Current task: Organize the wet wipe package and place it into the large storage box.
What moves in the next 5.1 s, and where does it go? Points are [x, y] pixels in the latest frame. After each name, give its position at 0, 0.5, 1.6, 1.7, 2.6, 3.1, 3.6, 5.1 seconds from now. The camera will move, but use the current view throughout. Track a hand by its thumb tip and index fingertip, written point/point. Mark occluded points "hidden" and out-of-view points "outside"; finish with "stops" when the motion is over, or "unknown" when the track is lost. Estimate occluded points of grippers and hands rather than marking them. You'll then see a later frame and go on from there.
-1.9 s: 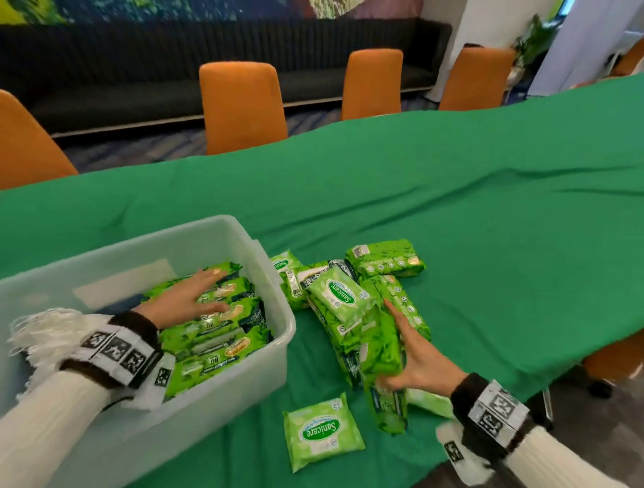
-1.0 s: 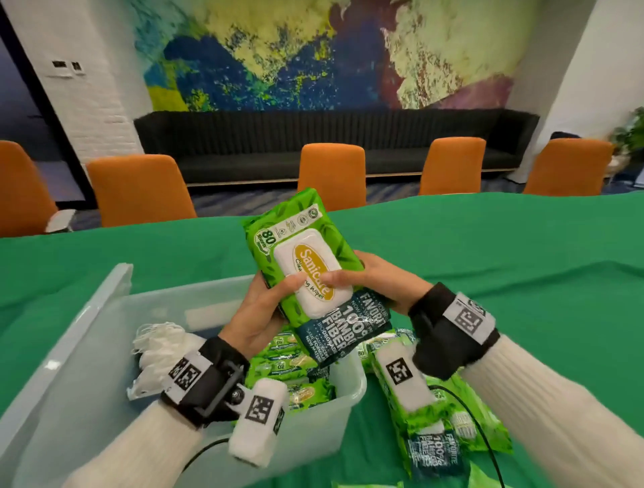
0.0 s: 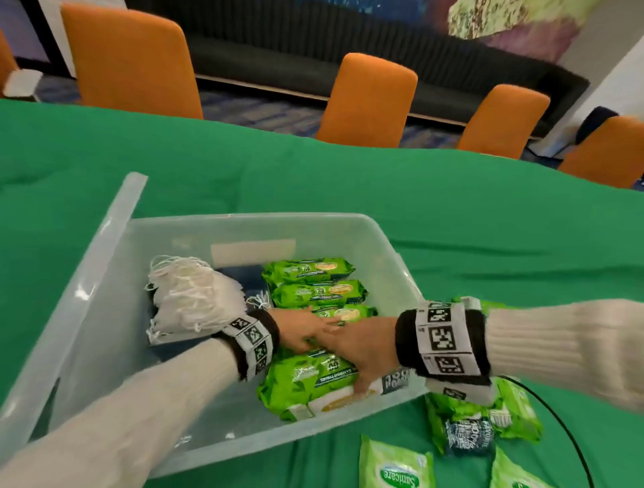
large green wet wipe pack: [327, 384] [324, 393] [348, 394] stops
large green wet wipe pack: [513, 411] [513, 411] [513, 411] [513, 411] [519, 392] [602, 369] [637, 451] [378, 263]
left hand: [310, 342]/[330, 339] [337, 366]/[350, 341] [314, 405]/[386, 421] [344, 406]/[403, 413] [626, 463]/[525, 386] [602, 367]/[546, 337] outside/[602, 388] [409, 264]/[357, 248]
right hand: [357, 393]/[324, 343] [375, 383]/[371, 378] [387, 431]/[380, 415] [470, 390]/[457, 366] [515, 407]/[542, 395] [635, 451]/[637, 399] outside/[604, 339] unknown

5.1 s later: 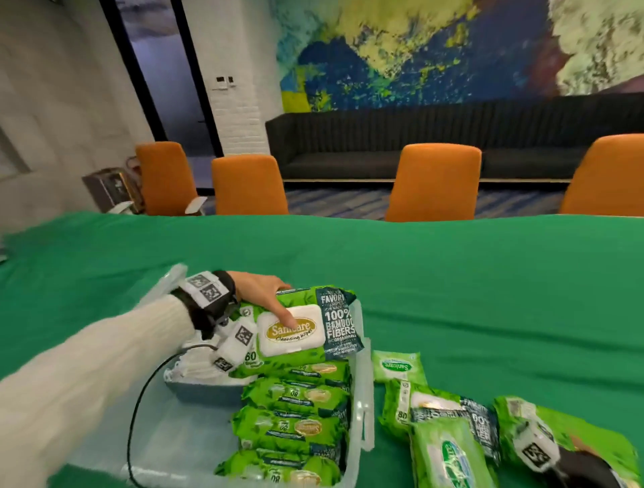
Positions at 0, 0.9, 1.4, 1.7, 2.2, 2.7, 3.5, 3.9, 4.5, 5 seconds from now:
large green wet wipe pack: [297, 330] [303, 354] [308, 345] [302, 337] stops
large green wet wipe pack: hidden [586, 410] [451, 401] [397, 382] [305, 276] [299, 316] [264, 387] [285, 391] [297, 389] [301, 393]
left hand: [299, 330]/[297, 316] [301, 355]/[308, 343] [315, 332]/[325, 304] [328, 326]/[370, 332] [255, 295]/[286, 275] [145, 323]/[232, 315] [241, 378]/[247, 386] [265, 382]/[272, 386] [271, 397]/[279, 397] [277, 390]/[287, 387]

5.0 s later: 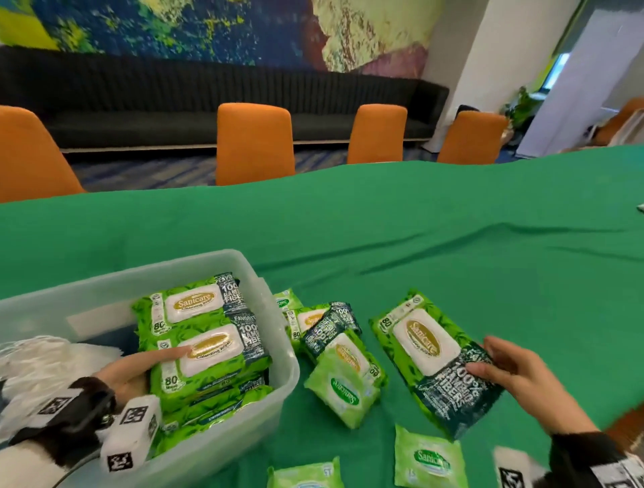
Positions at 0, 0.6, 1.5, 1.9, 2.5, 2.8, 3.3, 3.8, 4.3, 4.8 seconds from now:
large green wet wipe pack: [436, 360] [303, 320] [183, 334] [201, 352] [220, 387] [207, 395] [209, 393] [220, 398] stops
left hand: [188, 360]/[194, 356] [144, 281]/[153, 289] [118, 319]/[154, 322] unknown
right hand: [460, 366]/[465, 350] [364, 320]/[387, 305] [189, 356]/[153, 278] [228, 365]/[171, 313] [298, 404]/[234, 358] [233, 419]/[187, 354] [264, 382]/[220, 387] [273, 362]/[234, 365] [293, 368]/[261, 330] [288, 371]/[256, 332]

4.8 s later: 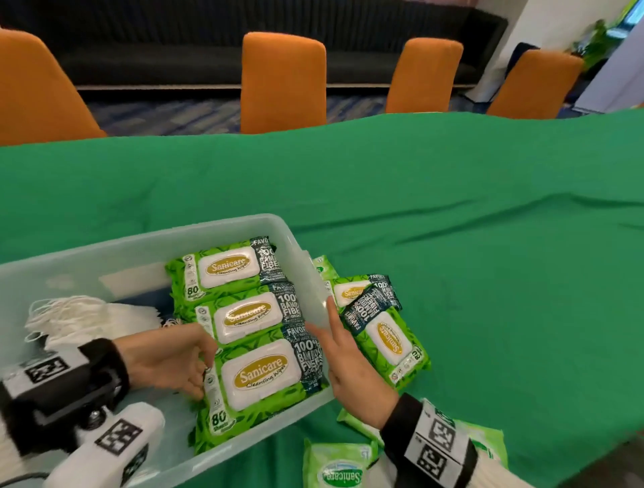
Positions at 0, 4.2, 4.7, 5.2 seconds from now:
large green wet wipe pack: [386, 337] hidden outside outside
large green wet wipe pack: [357, 292] hidden [100, 338] [17, 330]

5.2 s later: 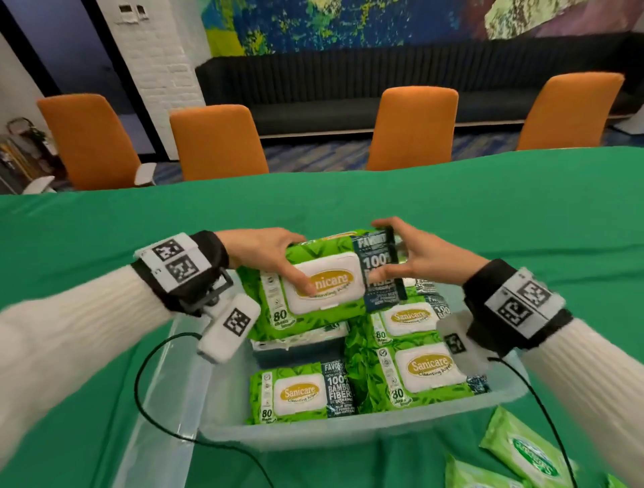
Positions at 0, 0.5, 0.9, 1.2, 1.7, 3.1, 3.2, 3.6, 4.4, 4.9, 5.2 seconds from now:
large green wet wipe pack: [324, 282] [314, 362] [298, 384] [298, 382] [303, 378] stops
small light green wipe pack: [481, 477] [481, 477] [481, 477] [481, 477] outside outside [569, 486] [567, 465] outside outside outside
small light green wipe pack: [529, 452] [529, 452] [529, 452] [529, 452] [529, 452] [529, 457] [527, 456] [582, 429] outside [630, 400] [592, 439]
left hand: [317, 291]/[316, 272] [298, 358]/[295, 350] [284, 380]/[290, 361] [300, 374]/[314, 341] [299, 401]/[344, 376] outside/[530, 466] [546, 478]/[525, 465] [528, 461]/[528, 447] outside/[638, 411] outside/[627, 426] [628, 432]/[590, 422]
right hand: [365, 277]/[363, 231] [341, 339]/[345, 326] [453, 305]/[445, 303] outside/[545, 483] outside/[486, 453] [532, 474]/[542, 434] [529, 477]/[537, 431] [607, 450]/[600, 426] outside/[643, 413] outside/[637, 402] [618, 440]/[617, 450]

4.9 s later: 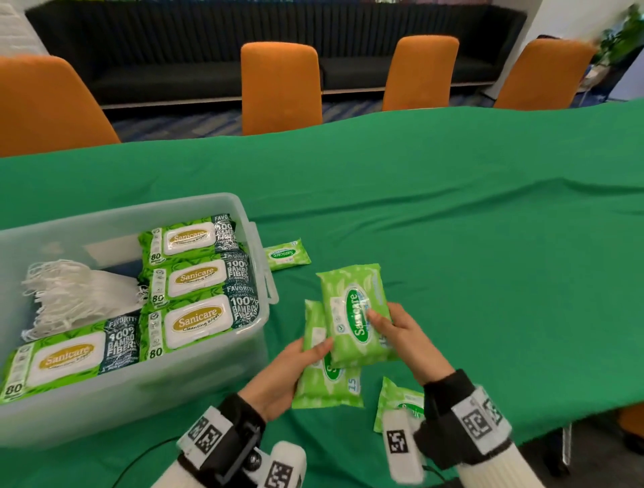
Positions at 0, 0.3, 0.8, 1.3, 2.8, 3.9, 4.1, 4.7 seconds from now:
small light green wipe pack: [324, 372] [317, 388] hidden hidden hidden hidden hidden hidden
small light green wipe pack: [356, 313] [330, 352] [317, 375] [333, 368] hidden hidden hidden hidden
small light green wipe pack: [401, 405] [401, 405] [401, 405] [415, 422] [328, 333] [322, 312] [325, 312] [333, 338]
small light green wipe pack: [286, 255] [286, 255] [286, 255] [286, 255] [286, 255] [284, 250] [283, 247] [356, 241]
left hand: [338, 340]/[346, 334] [338, 339]/[338, 338] [327, 365]/[324, 351] [333, 350]/[330, 340] [306, 316]/[324, 323] [324, 303]/[311, 308] [325, 304]/[314, 310] [331, 322]/[318, 331]
right hand: [362, 315]/[360, 313] [336, 348]/[348, 356] [361, 347]/[349, 339] [398, 411]/[403, 364] [352, 299]/[356, 278] [306, 256]/[312, 258] [304, 255]/[308, 253] [378, 217]/[380, 219]

